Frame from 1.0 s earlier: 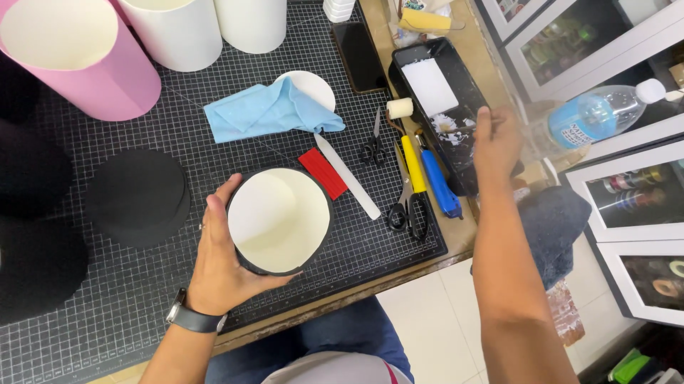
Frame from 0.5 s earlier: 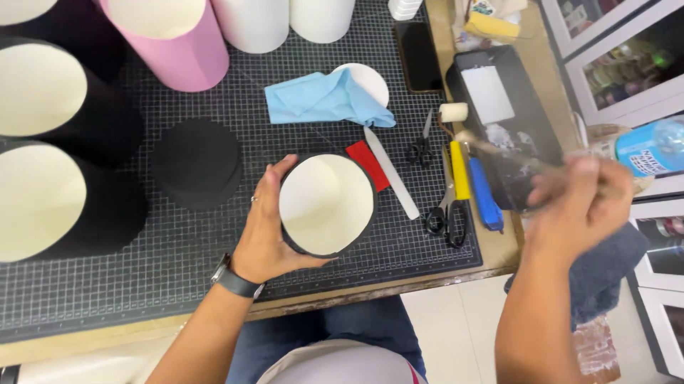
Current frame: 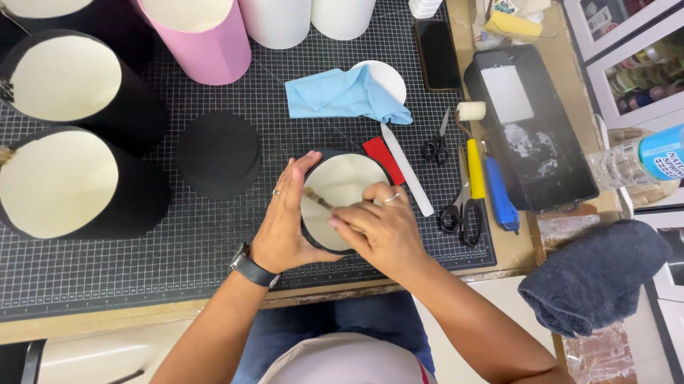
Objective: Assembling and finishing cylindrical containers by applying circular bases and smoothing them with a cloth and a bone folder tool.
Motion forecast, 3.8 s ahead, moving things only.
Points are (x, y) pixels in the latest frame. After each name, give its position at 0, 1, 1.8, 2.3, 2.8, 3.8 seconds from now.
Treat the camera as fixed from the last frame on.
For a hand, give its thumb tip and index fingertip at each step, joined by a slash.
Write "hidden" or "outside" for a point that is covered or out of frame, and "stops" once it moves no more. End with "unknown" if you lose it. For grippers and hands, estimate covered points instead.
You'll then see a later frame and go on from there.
black cylindrical container with white interior: (344, 199) (344, 198) (350, 200) (352, 201) (355, 197) (348, 179)
thin wooden glue brush: (338, 213) (330, 223) (343, 197) (358, 189) (529, 171) (451, 199)
left hand: (351, 249)/(296, 165) (352, 247)/(296, 162) (357, 248)/(308, 165) (361, 247)/(316, 165) (360, 244)/(316, 165) (352, 227)/(308, 149)
right hand: (332, 220)/(330, 216) (317, 228)/(321, 227) (333, 209)/(332, 197) (345, 190)/(350, 188) (602, 186)/(594, 204) (479, 214)/(463, 204)

